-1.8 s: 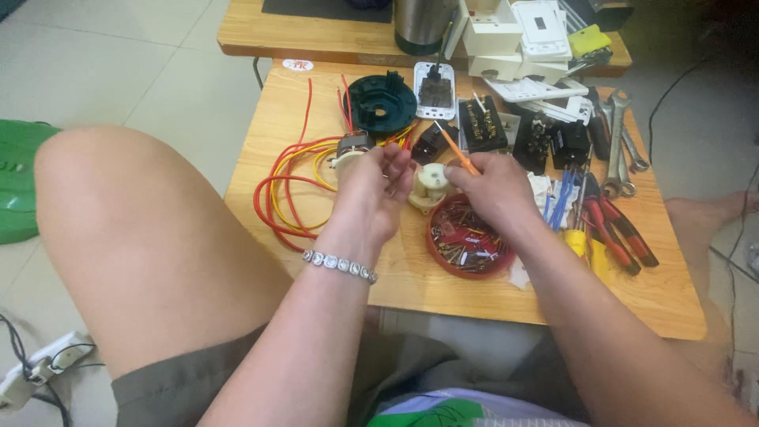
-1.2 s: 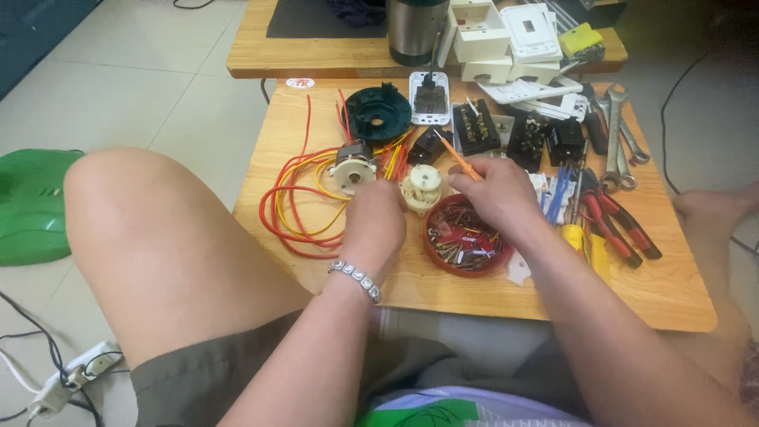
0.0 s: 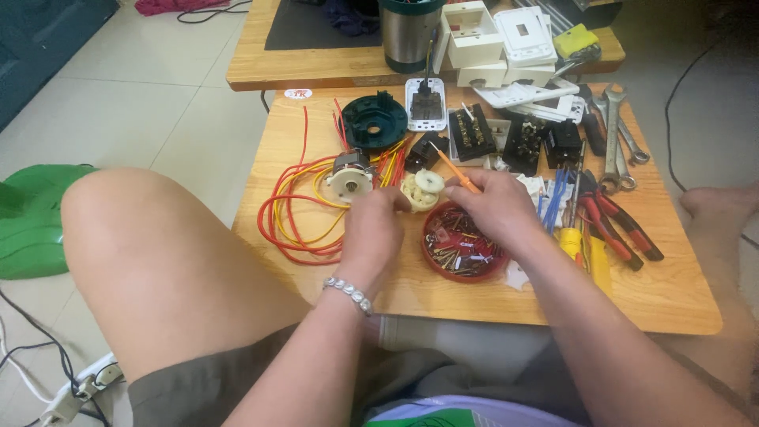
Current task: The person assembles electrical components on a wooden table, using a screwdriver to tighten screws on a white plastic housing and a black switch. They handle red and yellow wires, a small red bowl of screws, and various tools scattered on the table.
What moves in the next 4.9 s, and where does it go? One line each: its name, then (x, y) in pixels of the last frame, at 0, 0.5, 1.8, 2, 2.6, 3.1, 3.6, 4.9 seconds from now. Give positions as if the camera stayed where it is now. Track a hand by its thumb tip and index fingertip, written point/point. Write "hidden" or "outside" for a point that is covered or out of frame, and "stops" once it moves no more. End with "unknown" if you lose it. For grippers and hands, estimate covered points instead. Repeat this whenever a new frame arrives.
orange screwdriver: (463, 178) (465, 177) (455, 175) (453, 168) (443, 166) (426, 184) (432, 183) (465, 180)
electric motor with white round end plate: (351, 178) (351, 178) (351, 178) (351, 178) (351, 178) (351, 178) (351, 178) (320, 138)
cream plastic gear assembly: (423, 189) (421, 188) (421, 191) (417, 191) (423, 182) (431, 174) stops
bundle of red and yellow wires: (302, 210) (302, 210) (302, 210) (302, 210) (302, 210) (302, 210) (302, 210) (353, 210)
left hand: (386, 216)/(411, 209) (384, 213)/(410, 205) (364, 226)/(366, 231) (370, 217)/(368, 209) (399, 211)/(397, 214) (377, 190)/(378, 185) (334, 172)/(336, 163) (316, 155)/(315, 155)
right hand: (447, 197)/(449, 191) (448, 195)/(451, 191) (441, 188)/(447, 183) (432, 185)/(451, 167) (435, 196)/(442, 164) (436, 203)/(426, 205) (431, 204)/(424, 203) (449, 200)/(450, 196)

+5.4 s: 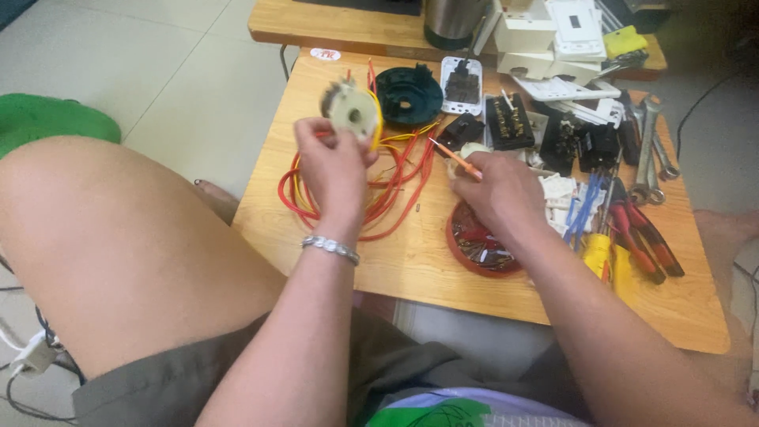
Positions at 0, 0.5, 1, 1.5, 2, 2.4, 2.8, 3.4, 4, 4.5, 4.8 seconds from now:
orange screwdriver: (466, 166) (494, 165) (465, 174) (453, 171) (469, 164) (505, 151) (498, 153) (525, 130) (505, 124) (520, 130) (528, 132)
electric motor with white round end plate: (350, 110) (381, 144) (379, 143) (379, 145) (377, 137) stops
bundle of red and yellow wires: (372, 187) (313, 188) (327, 181) stops
left hand: (349, 139)/(333, 126) (381, 161)/(369, 146) (375, 158)/(359, 133) (375, 158)/(368, 142) (411, 205)/(411, 205) (410, 207)/(410, 203) (412, 205)/(413, 198) (445, 194)/(438, 189) (472, 154)/(470, 148) (459, 147)/(458, 143) (432, 116)/(432, 110)
right hand: (456, 182)/(457, 177) (484, 182)/(484, 179) (470, 188)/(485, 187) (463, 191)/(473, 186) (457, 182)/(461, 187) (478, 172)/(484, 170) (470, 174)/(474, 172) (500, 149)/(503, 143) (487, 147)/(486, 145) (496, 151)/(497, 146) (505, 155)/(506, 147)

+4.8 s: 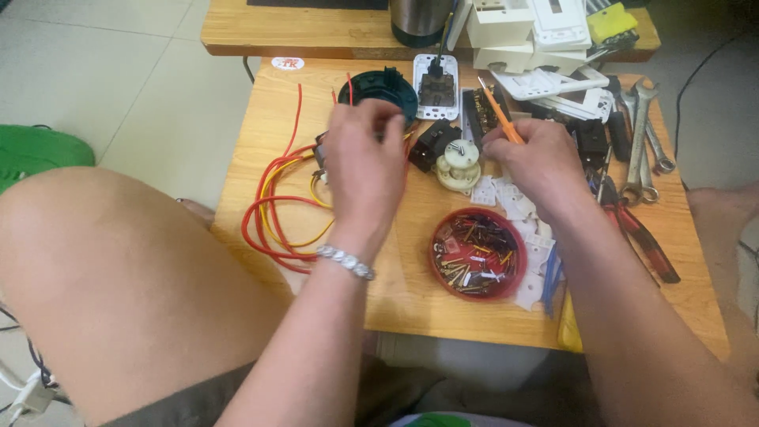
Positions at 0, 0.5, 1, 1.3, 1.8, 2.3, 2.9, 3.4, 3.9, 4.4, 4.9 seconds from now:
orange screwdriver: (508, 127) (501, 166) (509, 211) (516, 219) (505, 219) (500, 213) (469, 214) (468, 212) (474, 227) stops
electric motor with white round end plate: (321, 152) (333, 152) (329, 159) (321, 156) (409, 180) (388, 185) (408, 195) stops
bundle of red and yellow wires: (288, 211) (288, 211) (288, 211) (250, 232) (289, 239) (290, 223) (296, 216) stops
left hand: (400, 123)/(400, 117) (360, 140)/(318, 143) (353, 155)/(311, 149) (330, 129)/(293, 128) (367, 136)/(380, 144) (356, 134)/(382, 154) (400, 150)/(383, 163) (402, 150)/(383, 162) (403, 151)/(386, 160) (421, 156)/(392, 160) (429, 159)/(388, 160)
right hand: (485, 154)/(486, 144) (481, 195)/(479, 185) (491, 228)/(492, 226) (500, 233)/(506, 234) (499, 229)/(505, 227) (503, 231)/(496, 207) (486, 235)/(472, 226) (485, 227)/(467, 230) (483, 226)/(469, 240) (485, 229)/(463, 237) (482, 249)/(474, 220)

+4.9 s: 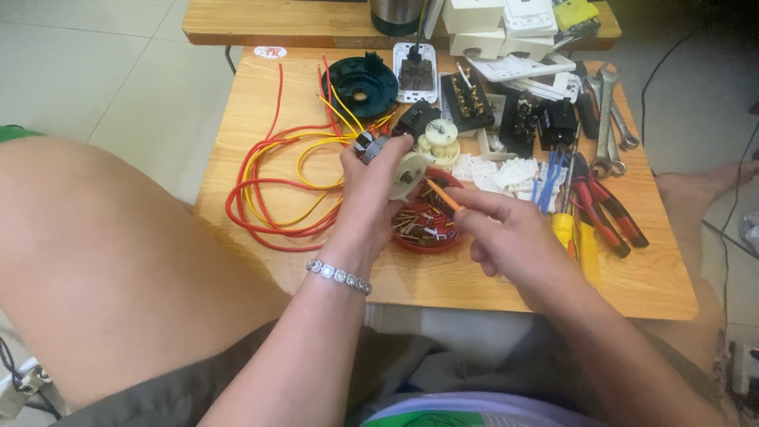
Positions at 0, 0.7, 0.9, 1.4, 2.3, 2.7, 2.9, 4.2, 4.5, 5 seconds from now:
orange screwdriver: (451, 202) (456, 216) (455, 214) (457, 218) (444, 207) (443, 210) (446, 210) (453, 212) (437, 201) (428, 197)
electric motor with white round end plate: (394, 163) (393, 165) (393, 165) (392, 166) (389, 162) (387, 162) (387, 163) (387, 162) (393, 158) (406, 142)
left hand: (411, 133)/(372, 142) (416, 146)/(375, 145) (417, 144)/(375, 144) (416, 146)/(376, 145) (415, 148)/(371, 146) (414, 146)/(373, 145) (413, 146)/(373, 144) (411, 148)/(369, 144) (388, 116)/(382, 133) (395, 112)/(396, 127)
right hand: (461, 219)/(453, 196) (460, 214)/(443, 221) (451, 225)/(450, 213) (464, 213)/(445, 213) (446, 222)/(445, 204) (443, 223)/(443, 209) (442, 221)/(443, 209) (450, 231)/(448, 203) (446, 213)/(436, 196) (446, 208)/(430, 198)

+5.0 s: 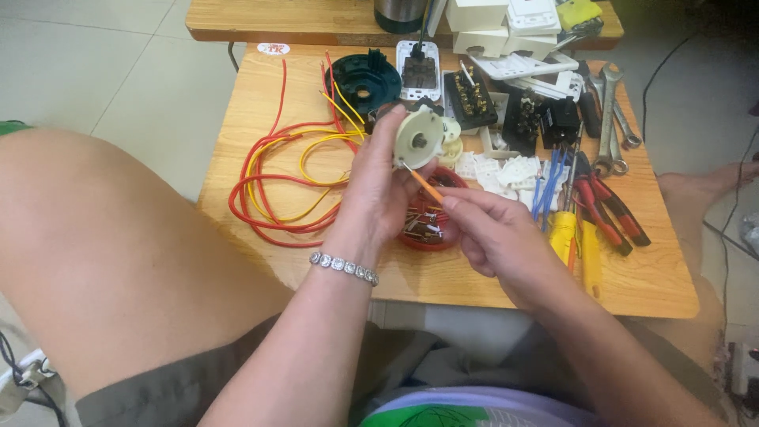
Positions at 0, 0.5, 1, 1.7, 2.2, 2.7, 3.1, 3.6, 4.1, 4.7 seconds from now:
orange screwdriver: (432, 191) (433, 203) (436, 213) (434, 214) stops
electric motor with white round end plate: (410, 135) (399, 145) (398, 144) (394, 142) (391, 142) (386, 144) stops
left hand: (400, 104)/(400, 120) (385, 103)/(377, 121) (388, 105)/(373, 118) (397, 112)/(364, 121) (402, 112)/(365, 126) (403, 116)/(361, 128) (403, 117)/(361, 129) (410, 117)/(363, 123) stops
right hand: (450, 202)/(434, 192) (450, 206)/(430, 204) (447, 206)/(432, 216) (439, 196)/(427, 218) (449, 215)/(431, 204) (442, 216)/(424, 211) (440, 215)/(428, 228) (438, 220)/(431, 206) (438, 215)/(431, 209) (432, 224)/(431, 207)

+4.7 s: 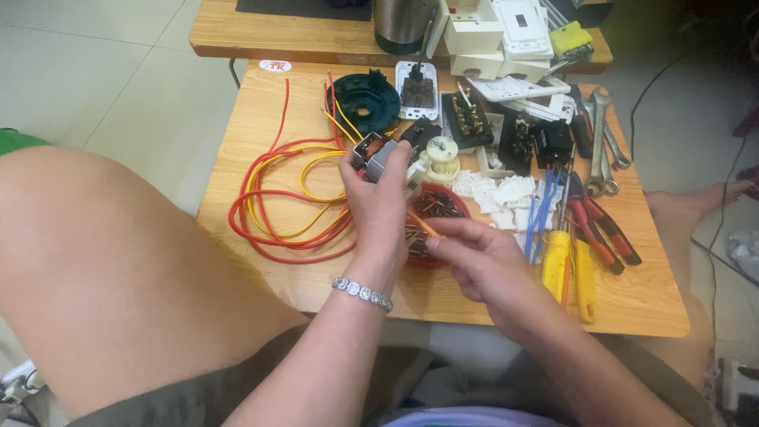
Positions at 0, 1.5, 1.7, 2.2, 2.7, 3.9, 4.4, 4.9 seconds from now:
right hand: (429, 242)/(428, 226) (438, 239)/(421, 236) (428, 249)/(425, 228) (429, 251)/(427, 226) (429, 249)/(428, 227) (440, 241)/(430, 224) (429, 257)/(431, 228) (428, 259)/(431, 225)

